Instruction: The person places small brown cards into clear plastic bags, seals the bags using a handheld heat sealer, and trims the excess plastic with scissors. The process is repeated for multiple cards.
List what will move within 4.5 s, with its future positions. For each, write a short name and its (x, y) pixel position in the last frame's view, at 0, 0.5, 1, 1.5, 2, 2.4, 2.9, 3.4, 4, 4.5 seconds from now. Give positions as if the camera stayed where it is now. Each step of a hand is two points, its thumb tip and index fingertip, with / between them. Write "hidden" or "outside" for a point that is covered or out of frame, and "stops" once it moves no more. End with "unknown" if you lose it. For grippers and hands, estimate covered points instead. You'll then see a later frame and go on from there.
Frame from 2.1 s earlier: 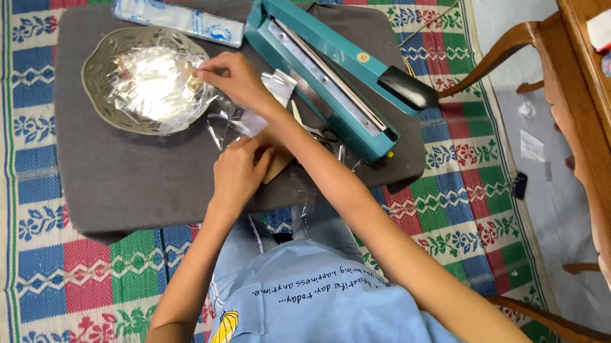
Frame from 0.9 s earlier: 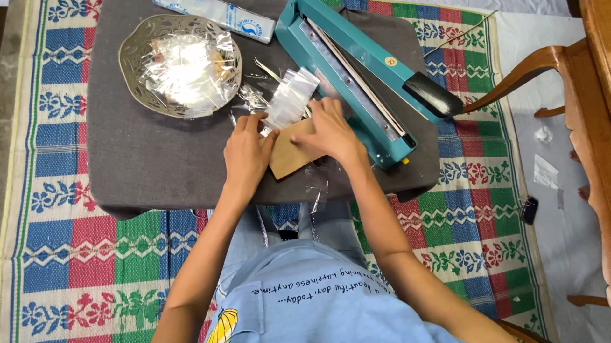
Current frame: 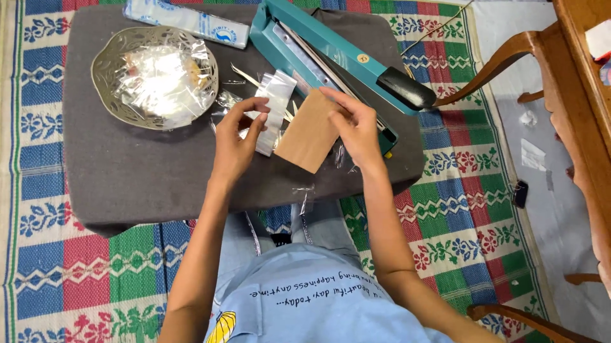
brown cardboard card: (310, 131) (322, 99) (288, 115) (290, 101) (291, 124) (297, 114) (292, 117) (286, 125) (293, 102) (291, 99)
clear plastic bag: (267, 119) (295, 122) (284, 117) (287, 114) (290, 125) (292, 114) (289, 109) (285, 98) (292, 103) (291, 102)
left hand: (266, 115)/(267, 102) (284, 134)/(289, 102) (273, 122)/(293, 119) (282, 127)/(285, 111) (286, 119)/(297, 109) (291, 121)/(287, 98) (278, 76)/(260, 46) (283, 76)/(266, 54) (292, 127)/(292, 126) (294, 140)/(294, 138)
right hand: (328, 113)/(322, 89) (342, 81)/(346, 71) (311, 104)/(312, 83) (310, 93)/(317, 69) (309, 98)/(302, 84) (298, 102)/(310, 76) (298, 94)/(301, 78) (291, 95)/(290, 90) (301, 88)/(319, 53) (301, 81)/(317, 49)

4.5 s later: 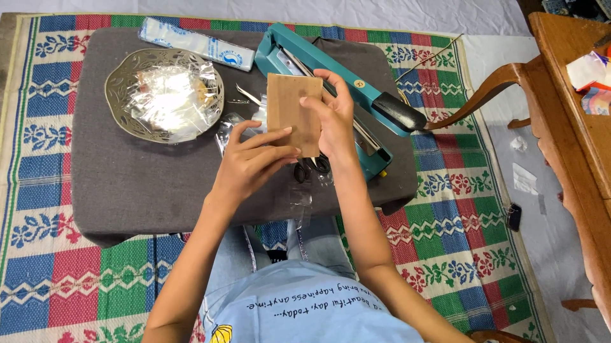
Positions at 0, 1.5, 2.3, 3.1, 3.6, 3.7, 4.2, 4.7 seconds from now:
brown cardboard card: (294, 116) (294, 115) (292, 113) (295, 113) (269, 112) (268, 111) (271, 114) (270, 122)
black-handled scissors: (319, 160) (319, 160) (319, 160) (319, 160) (319, 160) (319, 160) (309, 146) (339, 132)
clear plastic bag: (293, 119) (294, 116) (292, 111) (294, 113) (271, 110) (269, 110) (272, 111) (272, 120)
left hand: (296, 155)/(296, 152) (289, 107)/(270, 67) (282, 121)/(266, 58) (292, 134)/(269, 63) (268, 136)/(264, 76) (269, 137)/(264, 75) (277, 140)/(288, 117) (272, 145)/(283, 121)
right hand: (303, 100)/(319, 72) (302, 95)/(311, 70) (301, 96)/(311, 58) (302, 95)/(311, 54) (311, 139)/(305, 132) (304, 170)/(308, 151) (310, 168)/(319, 156) (354, 142)/(329, 144)

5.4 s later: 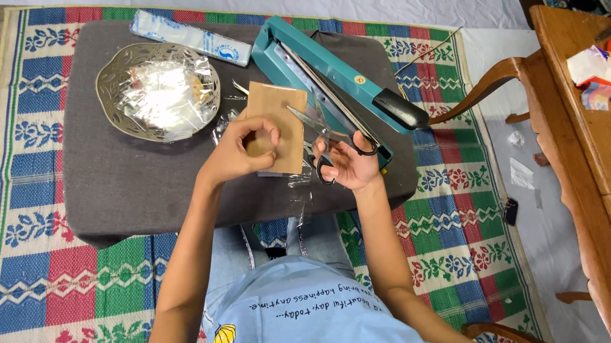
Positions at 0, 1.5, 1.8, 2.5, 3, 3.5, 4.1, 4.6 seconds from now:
brown cardboard card: (275, 129) (289, 157) (304, 173) (256, 147) (265, 152) (273, 150) stops
black-handled scissors: (327, 133) (336, 138) (332, 133) (305, 142) (310, 150) stops
clear plastic bag: (277, 124) (289, 150) (301, 172) (268, 153) (271, 145) (262, 151) (281, 147) (304, 128)
left hand: (275, 158)/(277, 142) (273, 192)/(293, 174) (287, 211)/(309, 196) (250, 150)/(268, 127) (252, 154)/(267, 135) (241, 153)/(246, 131) (272, 152)/(269, 138) (309, 139)/(300, 141)
right hand: (359, 131)/(319, 146) (363, 130)/(335, 139) (354, 123)/(328, 135) (303, 157)/(310, 142) (277, 138)/(281, 123) (267, 148)/(266, 134) (286, 154)/(290, 139) (309, 128)/(311, 123)

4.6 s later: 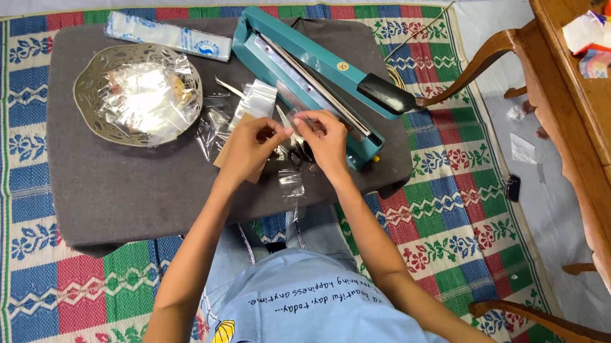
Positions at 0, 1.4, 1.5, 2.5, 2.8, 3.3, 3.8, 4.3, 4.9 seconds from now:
clear plastic bag: (289, 122) (298, 107) stops
left hand: (294, 133)/(286, 135) (289, 124)/(295, 113) (287, 125)/(293, 114) (285, 120)/(290, 110) (286, 118)/(291, 109) (286, 117)/(292, 108) (288, 119)/(293, 107) (286, 121)/(282, 101) (286, 124)/(281, 106)
right hand: (295, 121)/(297, 116) (345, 122)/(338, 112) (358, 122)/(353, 109) (384, 117)/(388, 104) (379, 123)/(381, 112) (375, 128)/(376, 119) (372, 132)/(373, 123) stops

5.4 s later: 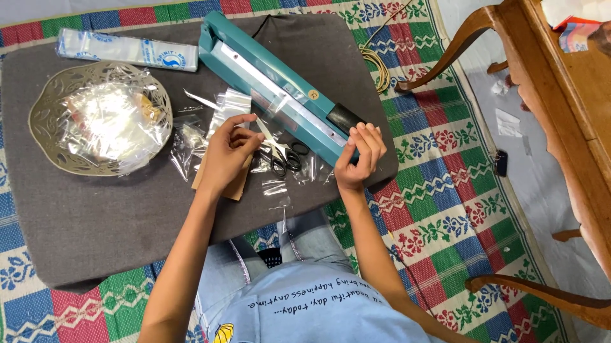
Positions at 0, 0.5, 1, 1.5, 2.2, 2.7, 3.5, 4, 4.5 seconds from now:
clear plastic bag: (274, 111) (277, 113) (277, 115) (277, 116) (271, 122) stops
left hand: (263, 138)/(254, 119) (263, 137)/(254, 119) (262, 137)/(255, 119) (263, 139)/(256, 120) (260, 134)/(256, 118) (260, 134)/(255, 118) (263, 136)/(258, 120) (267, 143)/(264, 126) (265, 142)/(262, 125)
right hand: (352, 137)/(353, 129) (354, 135)/(355, 126) (354, 133)/(355, 124) (355, 132)/(356, 123) (323, 141)/(312, 139) (294, 117)/(276, 98) (293, 111)/(281, 89) (294, 114)/(281, 94) (292, 116)/(277, 96)

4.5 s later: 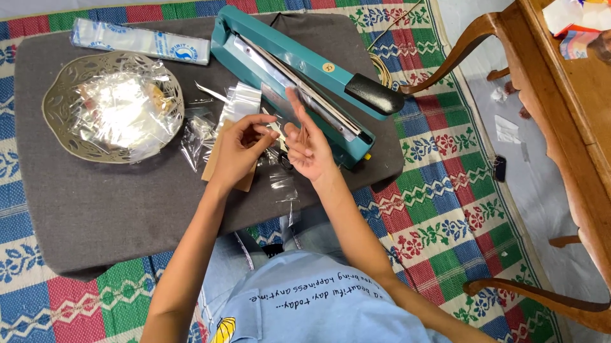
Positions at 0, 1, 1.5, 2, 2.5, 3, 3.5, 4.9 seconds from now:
brown cardboard card: (233, 160) (233, 160) (233, 160) (233, 160) (233, 160) (233, 160) (233, 160) (252, 146)
clear plastic bag: (284, 113) (288, 110) (287, 111) (210, 104) (124, 113) (130, 112) (145, 103) (150, 105)
left hand: (276, 135)/(274, 118) (269, 134)/(270, 117) (273, 137)/(272, 118) (241, 151)/(234, 149) (225, 164)/(210, 157) (230, 161)/(216, 153) (228, 162)/(215, 155) (217, 141)/(200, 112)
right hand: (303, 111)/(288, 91) (307, 91)/(307, 92) (307, 97)/(306, 98) (204, 96)/(200, 94) (124, 91)/(128, 102) (145, 90)/(152, 110) (157, 89)/(153, 86) (250, 137)/(254, 116)

